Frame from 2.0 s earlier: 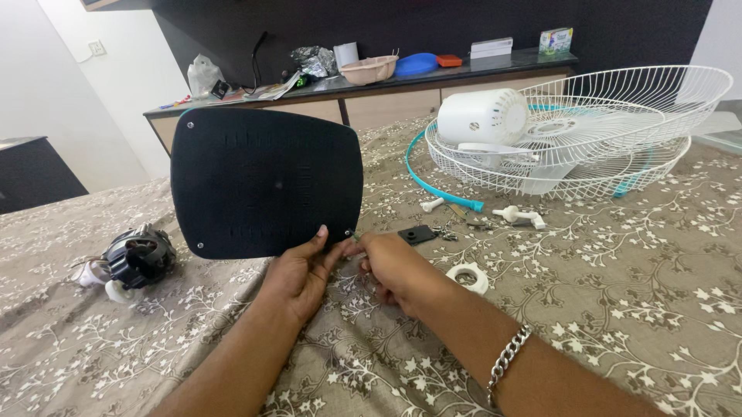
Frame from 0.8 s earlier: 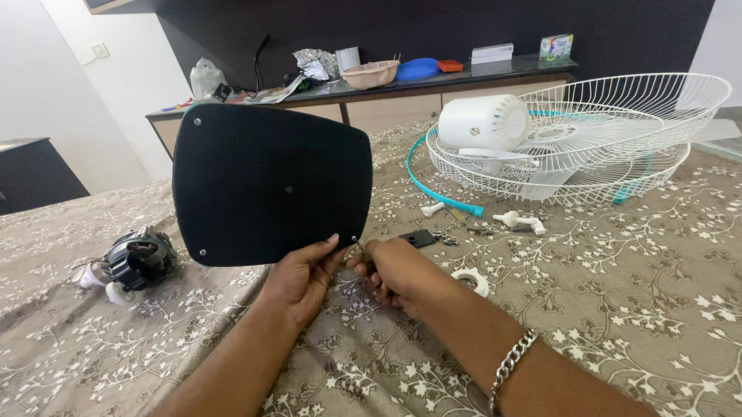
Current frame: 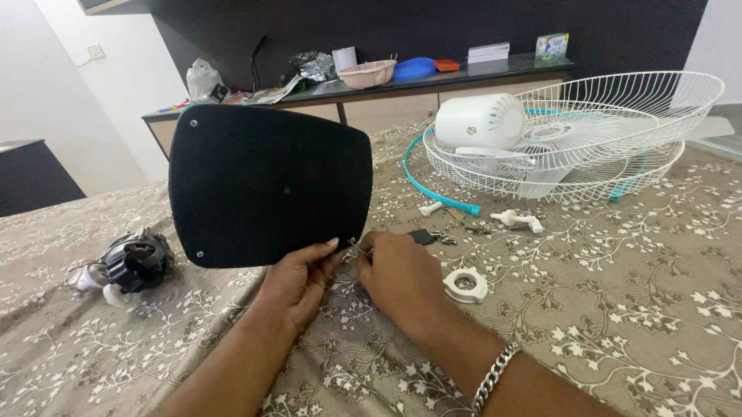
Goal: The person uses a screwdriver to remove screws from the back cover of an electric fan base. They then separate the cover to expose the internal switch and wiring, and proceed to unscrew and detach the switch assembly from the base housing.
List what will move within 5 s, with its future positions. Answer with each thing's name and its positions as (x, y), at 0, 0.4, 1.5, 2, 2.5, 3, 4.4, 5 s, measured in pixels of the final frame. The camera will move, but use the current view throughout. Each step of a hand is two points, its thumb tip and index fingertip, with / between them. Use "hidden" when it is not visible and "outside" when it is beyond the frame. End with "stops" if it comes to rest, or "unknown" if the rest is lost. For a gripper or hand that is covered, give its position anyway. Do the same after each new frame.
small silver screw: (194, 123) (187, 128) (196, 130) (181, 133) (185, 131) (187, 128) (193, 130) (195, 131)
right hand: (360, 260)/(367, 258) (360, 253)/(366, 249) (366, 243)/(350, 267) (366, 244)/(350, 269) (367, 245)/(352, 271) (362, 254)/(352, 265) (359, 251)/(372, 261) (360, 252)/(372, 257)

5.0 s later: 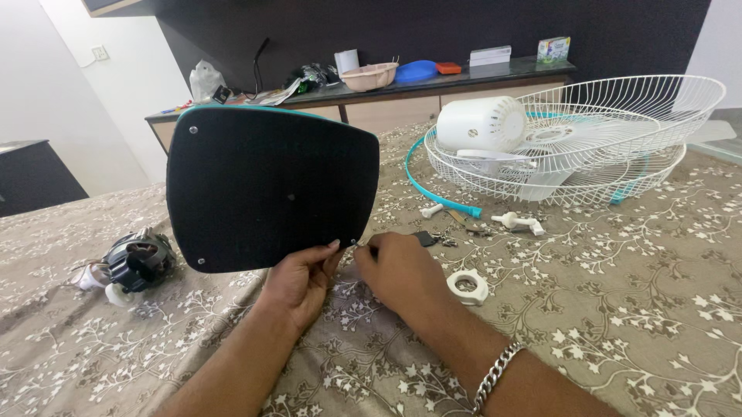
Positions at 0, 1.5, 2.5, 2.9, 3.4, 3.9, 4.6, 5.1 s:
black fan base with teal trim: (271, 189) (269, 192) (280, 184) (285, 181) (288, 180) (291, 178) (298, 178) (289, 177)
green-handled screwdriver: (364, 248) (368, 231) (378, 224) (376, 224) (368, 223) (372, 233) (362, 233) (376, 223)
small silver screw: (202, 261) (212, 257) (211, 246) (213, 241) (213, 241) (214, 240) (218, 243) (210, 228)
small silver screw: (192, 130) (185, 152) (200, 132) (210, 120) (213, 118) (220, 110) (232, 109) (227, 111)
left hand: (331, 246)/(330, 242) (323, 236)/(326, 235) (334, 238)/(335, 228) (340, 241)/(335, 228) (339, 242)/(334, 226) (344, 244)/(334, 225) (345, 248)/(335, 227) (335, 240)/(326, 226)
right hand: (359, 252)/(371, 256) (355, 231)/(362, 236) (355, 237)/(372, 244) (362, 241)/(374, 243) (359, 252)/(377, 241) (362, 241)/(380, 253) (366, 257)/(378, 246) (367, 249)/(384, 247)

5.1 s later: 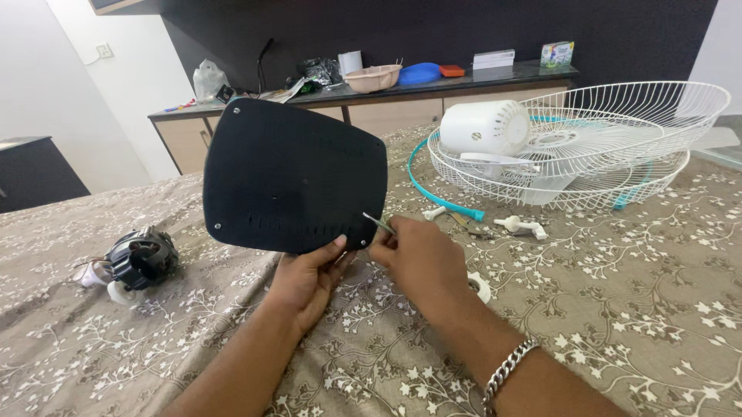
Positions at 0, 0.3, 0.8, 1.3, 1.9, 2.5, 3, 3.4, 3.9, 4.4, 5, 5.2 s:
green-handled screwdriver: (381, 225) (379, 231) (383, 234) (389, 227) (371, 230) (372, 231) (374, 235) (376, 229) (378, 227) (376, 233) (383, 222) (398, 234)
small silver screw: (217, 226) (216, 232) (218, 242) (216, 253) (217, 237) (222, 238) (221, 233) (225, 235) (225, 234) (227, 232) (213, 230) (213, 234)
small silver screw: (236, 110) (226, 112) (232, 110) (223, 116) (231, 104) (245, 104) (241, 100) (253, 99) (253, 100) (257, 99) (226, 110) (220, 115)
right hand: (372, 250)/(389, 248) (362, 239)/(385, 262) (367, 244)/(379, 260) (368, 242)/(379, 248) (363, 251)/(381, 239) (363, 256)/(381, 248) (363, 247)/(385, 255) (363, 255)/(383, 248) (366, 253)/(382, 252) (364, 249)/(385, 251) (378, 246)/(393, 241) (394, 257)/(408, 248)

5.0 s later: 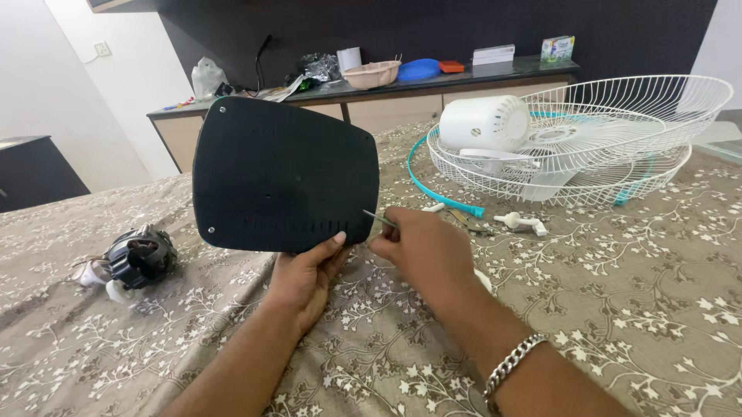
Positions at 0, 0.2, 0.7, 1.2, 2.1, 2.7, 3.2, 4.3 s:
black fan base with teal trim: (285, 176) (283, 179) (285, 178) (293, 172) (284, 196) (344, 183) (358, 171) (356, 187)
green-handled screwdriver: (381, 220) (396, 232) (424, 220) (418, 238) (319, 234) (318, 231) (323, 231) (336, 278)
small silver screw: (211, 229) (211, 233) (212, 233) (217, 222) (264, 235) (291, 242) (315, 244) (308, 249)
small silver screw: (223, 109) (217, 114) (220, 112) (235, 104) (207, 153) (279, 143) (277, 149) (284, 152)
left hand: (339, 237)/(324, 221) (338, 237)/(322, 220) (339, 239)/(321, 220) (299, 212)/(306, 225) (244, 212)/(226, 223) (276, 205)/(290, 204) (294, 215)/(304, 217) (279, 205)/(295, 202)
right hand: (376, 245)/(391, 240) (392, 256)/(406, 246) (419, 244)/(431, 242) (416, 261)/(422, 254) (331, 240)/(314, 226) (314, 236)/(309, 227) (328, 242)/(329, 237) (328, 255)/(309, 278)

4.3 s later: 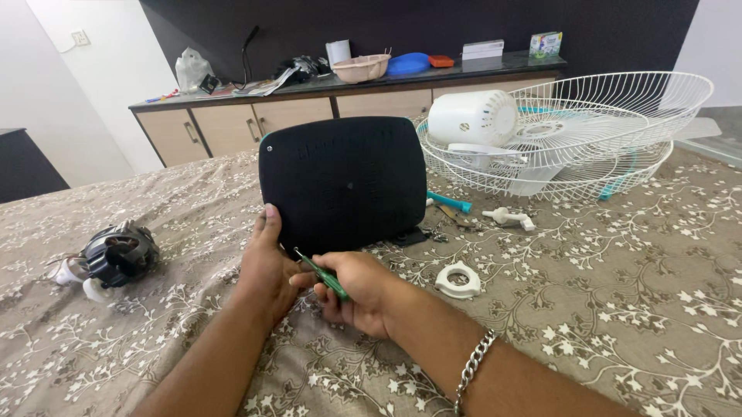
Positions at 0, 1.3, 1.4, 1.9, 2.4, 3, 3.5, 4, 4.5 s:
green-handled screwdriver: (325, 277) (320, 283) (320, 282) (316, 287) (308, 263) (312, 258) (316, 256) (317, 254) (322, 252)
small silver screw: (296, 248) (299, 256) (300, 256) (300, 255) (300, 252) (304, 252) (307, 251) stops
right hand: (316, 254)/(297, 278) (312, 259)/(296, 271) (310, 256)/(295, 269) (313, 262)/(296, 282) (309, 256)/(296, 276) (319, 263)/(333, 270) (321, 257)/(328, 276) (322, 254)/(340, 271) (318, 254)/(339, 270)

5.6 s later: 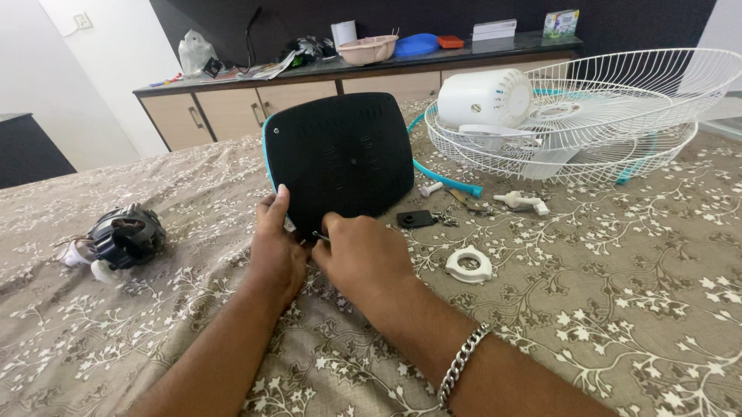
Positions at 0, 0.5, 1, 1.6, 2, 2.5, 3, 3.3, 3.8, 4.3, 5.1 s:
green-handled screwdriver: (322, 237) (316, 231) (330, 220) (355, 208) (412, 208) (409, 212) (330, 174) (296, 164) (274, 145) (271, 144) hidden
small silver screw: (276, 131) (273, 134) (278, 135) (275, 135) (272, 139) (260, 146) (267, 140) stops
left hand: (280, 187)/(288, 192) (284, 192)/(281, 185) (300, 204)/(281, 194) (292, 197)/(282, 191) (291, 195)/(274, 189) (274, 193)/(279, 186) (284, 195)/(266, 181) (277, 162)/(244, 134) (272, 153)/(256, 132) (274, 150)/(255, 130) (271, 148)/(265, 132)
right hand: (322, 248)/(336, 245) (323, 243)/(331, 227) (313, 240)/(324, 239) (352, 232)/(353, 220) (406, 228)/(407, 225) (402, 232)/(400, 225) (346, 183)/(337, 179) (299, 174)/(299, 164) (279, 144)/(281, 154) (275, 145)/(290, 155) (284, 137)/(294, 135)

